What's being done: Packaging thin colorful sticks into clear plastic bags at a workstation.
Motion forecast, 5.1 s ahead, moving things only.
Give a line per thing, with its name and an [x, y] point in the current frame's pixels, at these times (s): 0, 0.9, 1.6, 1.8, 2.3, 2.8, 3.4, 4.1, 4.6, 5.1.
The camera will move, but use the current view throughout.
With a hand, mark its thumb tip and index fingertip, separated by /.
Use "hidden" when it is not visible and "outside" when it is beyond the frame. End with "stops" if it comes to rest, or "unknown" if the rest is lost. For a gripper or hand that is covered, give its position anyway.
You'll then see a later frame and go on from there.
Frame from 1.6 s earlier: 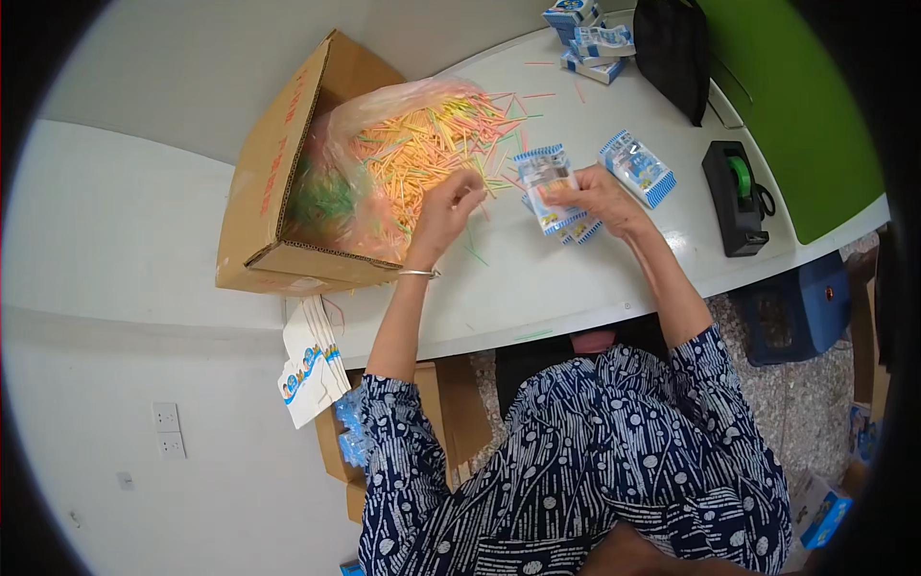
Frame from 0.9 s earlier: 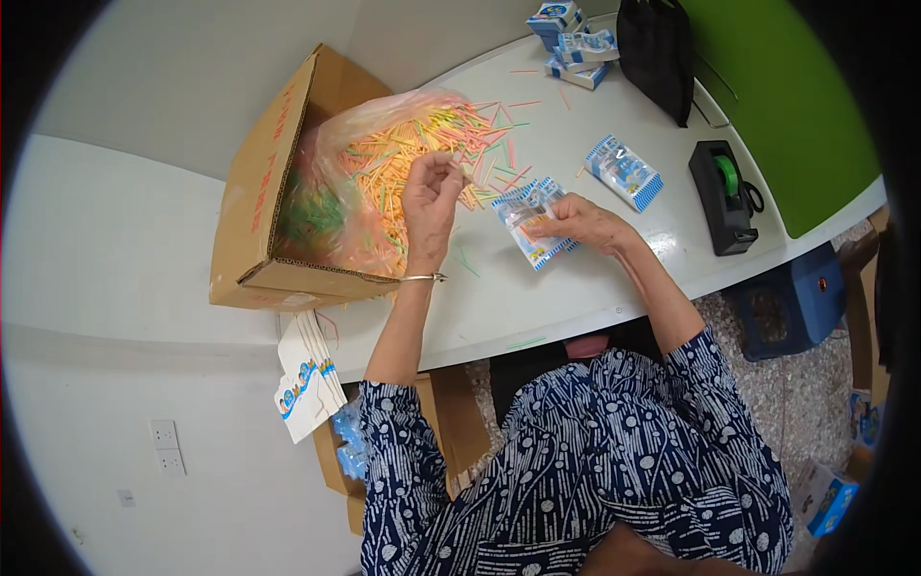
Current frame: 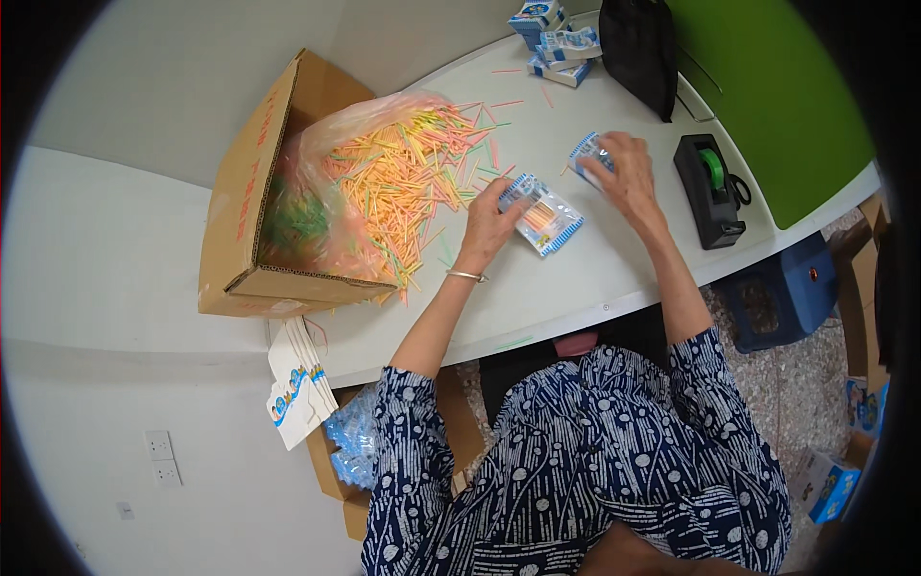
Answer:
clear plastic bag with blue trim: [594, 163] [530, 200] [485, 254] [479, 280] [483, 286] [481, 285] [483, 282] [480, 279] [493, 164] [469, 167]
bunch of thin colorful sticks: hidden hidden hidden hidden hidden hidden hidden [402, 145] [441, 189] [444, 194]
left hand: [523, 205]/[518, 192] [520, 201]/[518, 196] [461, 235]/[462, 225] [434, 209]/[440, 179] [449, 198]/[454, 179] [430, 183]/[431, 178] [430, 157]/[435, 133] [415, 154]/[413, 145] [426, 176]/[441, 175] [457, 188]/[468, 184]
right hand: [575, 175]/[587, 168] [544, 206]/[545, 185] [504, 259]/[525, 261] [497, 280]/[515, 281] [497, 290]/[511, 289] [494, 287]/[508, 287] [493, 288]/[506, 287] [491, 283]/[508, 282] [497, 172]/[488, 173] [479, 169]/[470, 169]

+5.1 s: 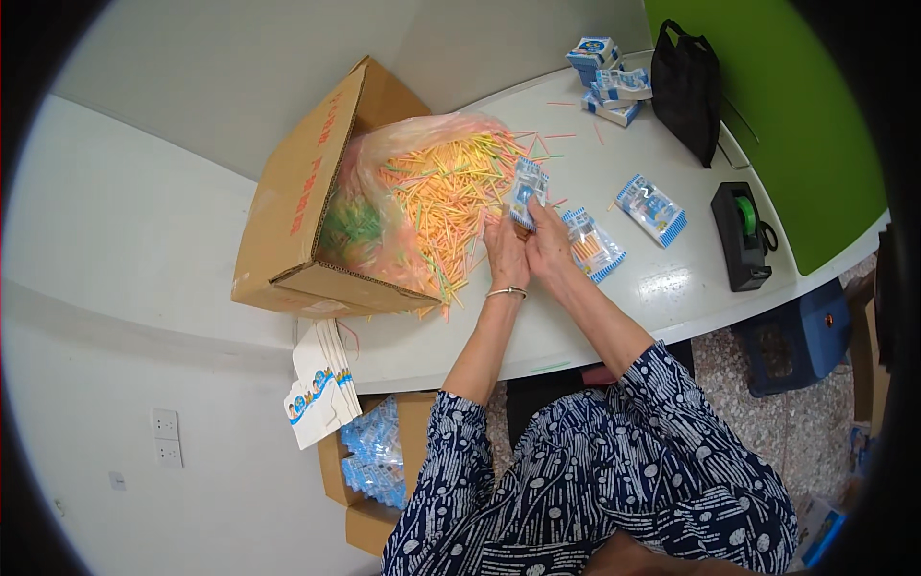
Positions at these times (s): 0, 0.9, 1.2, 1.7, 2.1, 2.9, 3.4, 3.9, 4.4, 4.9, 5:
clear plastic bag with blue trim: [527, 193] [534, 255] [536, 263] [541, 260] [618, 200] [599, 219] [556, 234] [555, 237] [551, 221] stops
bunch of thin colorful sticks: [497, 216] [484, 221] [485, 230] [525, 246] [610, 179] [590, 204] [548, 226] [556, 242] [555, 235] stops
small bunch of thin pink sticks: hidden hidden hidden hidden [541, 204] [497, 185] [497, 178] [516, 202] [551, 233] stops
left hand: [510, 212]/[520, 209] [480, 198]/[499, 205] [486, 215]/[509, 206] [494, 217]/[513, 209] [538, 209]/[537, 196] [496, 195]/[494, 200] [511, 181]/[516, 177] [526, 206]/[533, 200] [515, 205]/[515, 194] [487, 187]/[485, 176] [482, 183]/[478, 170]
right hand: [533, 196]/[524, 195] [546, 258]/[543, 267] [549, 264]/[549, 275] [557, 261]/[554, 270] [629, 208]/[619, 215] [609, 223]/[612, 237] [574, 237]/[586, 252] [570, 237]/[583, 252] [566, 225]/[565, 243] [575, 226]/[571, 243] [575, 226]/[571, 242]

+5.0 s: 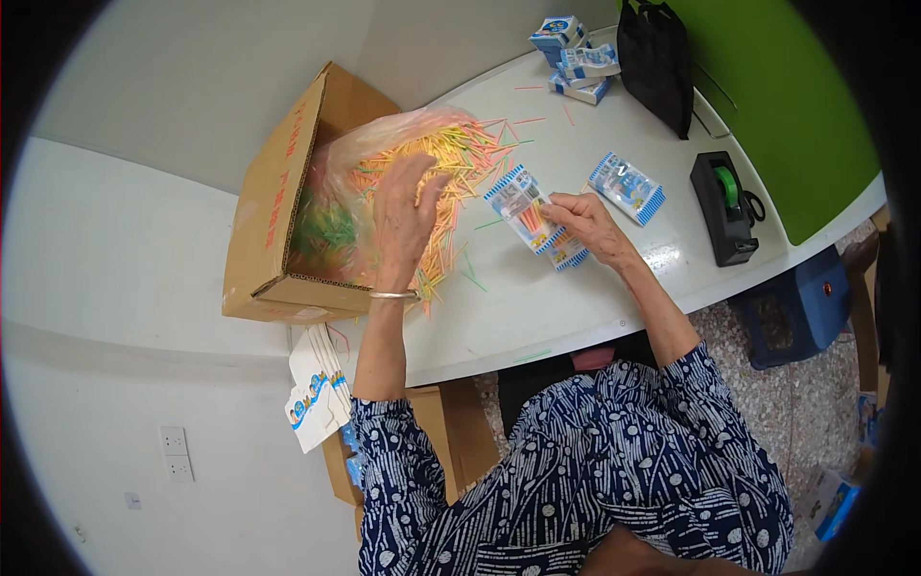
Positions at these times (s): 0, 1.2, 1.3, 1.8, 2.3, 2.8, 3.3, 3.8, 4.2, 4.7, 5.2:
clear plastic bag with blue trim: [524, 207] [523, 225] [529, 227] [541, 235] stops
clear plastic bag with blue trim: [626, 189] [626, 189] [626, 189] [626, 189] [594, 176] [536, 246] [520, 225] [523, 214] [527, 213] [540, 203] [477, 210]
bunch of thin colorful sticks: [530, 219] [538, 229] [543, 229] [552, 228] stops
bunch of thin yellow and orange sticks: hidden hidden hidden hidden hidden hidden hidden hidden hidden [431, 170] [446, 222]
left hand: [444, 179]/[439, 165] [534, 218]/[519, 195] [538, 217]/[523, 195] [546, 230]/[519, 198] [555, 210]/[528, 182] [520, 239]/[521, 230] [478, 196]/[475, 187] [443, 171]/[456, 152] [448, 169]/[451, 155] [419, 162]/[423, 161] [433, 204]/[441, 197]
right hand: [545, 211]/[543, 228] [537, 243]/[533, 249] [539, 243]/[535, 247] [625, 182]/[640, 170] [612, 183]/[615, 169] [550, 244]/[551, 235] [538, 230]/[553, 240] [541, 224]/[550, 233] [540, 222]/[554, 232] [549, 209]/[552, 220] [484, 211]/[477, 215]

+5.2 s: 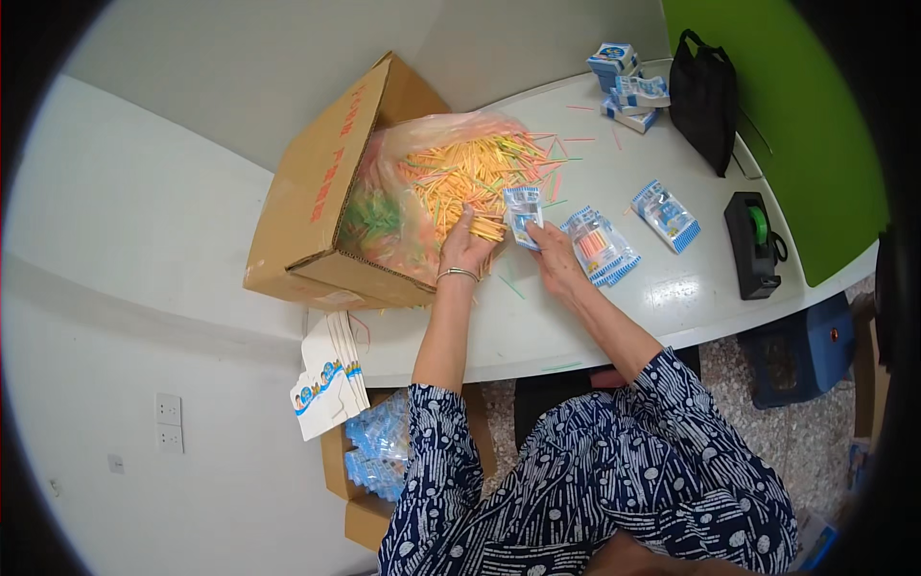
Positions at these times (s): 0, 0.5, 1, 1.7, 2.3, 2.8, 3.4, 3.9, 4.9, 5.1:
clear plastic bag with blue trim: [525, 217] [529, 235] [525, 254] [536, 262] [535, 269] [502, 229] [515, 219] [564, 222] [602, 242] [602, 242]
bunch of thin yellow and orange sticks: [485, 228] [469, 214] [456, 205] [478, 228] [498, 244] [504, 243] [515, 229] [570, 228] [606, 244] [606, 244]
left hand: [476, 208]/[483, 202] [485, 212]/[487, 207] [458, 200]/[464, 205] [469, 210]/[486, 207] [504, 230]/[526, 230] [486, 204]/[491, 195] [509, 206]/[502, 189] [551, 220]/[541, 194] [551, 284]/[557, 271] [505, 275]/[509, 255]
right hand: [528, 221]/[519, 224] [540, 236]/[537, 245] [535, 253]/[540, 265] [548, 267]/[544, 275] [546, 267]/[539, 272] [516, 231]/[508, 234] [517, 224]/[516, 227] [562, 233]/[565, 238] [675, 208]/[685, 199] [672, 205]/[680, 195]

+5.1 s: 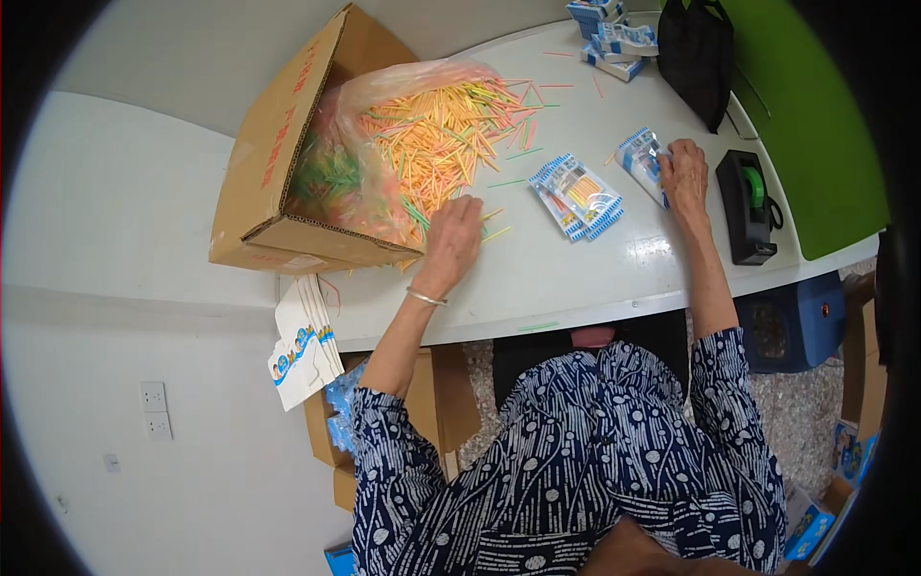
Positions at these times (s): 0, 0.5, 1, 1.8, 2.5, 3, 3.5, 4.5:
clear plastic bag with blue trim: [646, 164] [646, 164] [646, 164] [646, 164] [663, 146] [481, 160] [469, 178] [491, 205]
bunch of thin colorful sticks: hidden hidden hidden [424, 177] [455, 207] [485, 224] [489, 234] [450, 187]
left hand: [477, 228]/[480, 206] [474, 228]/[463, 200] [441, 191]/[436, 187] [445, 185]/[438, 179] [462, 187]/[469, 191] [493, 206]/[503, 209] [500, 205]/[509, 210] [462, 195]/[469, 198]
right hand: [661, 158]/[670, 149] [663, 156]/[669, 149] [656, 155]/[667, 149] [655, 152]/[664, 143] [670, 127]/[672, 130] [484, 136]/[470, 138] [470, 154]/[460, 161] [487, 199]/[496, 199]

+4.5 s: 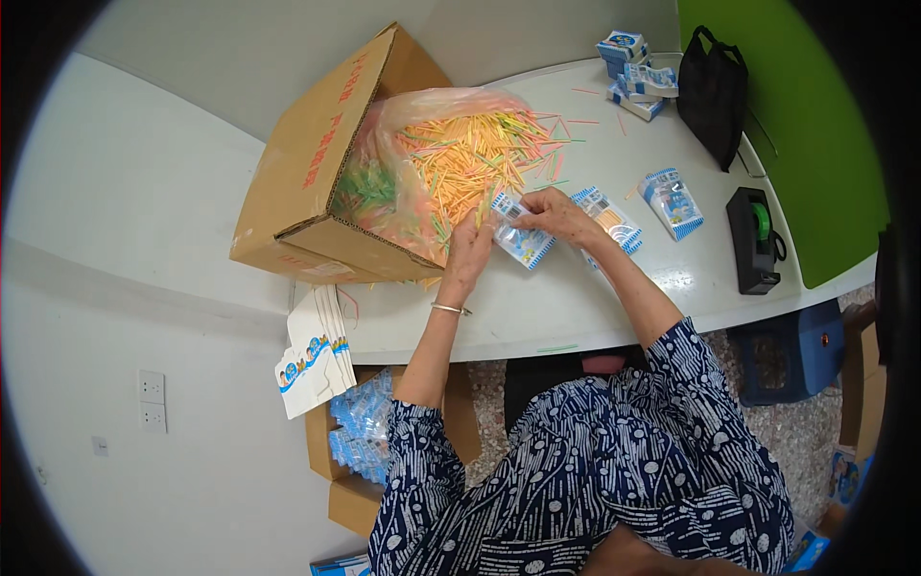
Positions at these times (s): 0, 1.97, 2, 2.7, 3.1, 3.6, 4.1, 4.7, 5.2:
clear plastic bag with blue trim: [520, 230] [530, 250] [529, 250] [513, 232] [523, 225] [525, 229] [563, 198] [583, 202] [572, 216]
bunch of thin colorful sticks: [482, 210] [481, 221] [480, 221] [492, 216] [522, 232] [525, 237] [559, 208] [579, 211] [568, 223]
left hand: [494, 218]/[499, 222] [486, 214]/[512, 217] [488, 216]/[512, 221] [470, 184]/[495, 181] [471, 180]/[493, 184] [507, 206]/[504, 192] [491, 239]/[495, 232] [504, 219]/[507, 213] [486, 203]/[486, 204]
right hand: [516, 224]/[524, 225] [533, 250]/[528, 256] [532, 250]/[528, 256] [519, 224]/[521, 237] [527, 216]/[527, 229] [528, 214]/[521, 220] [563, 202]/[560, 213] [583, 204]/[578, 215] [575, 216]/[571, 230]

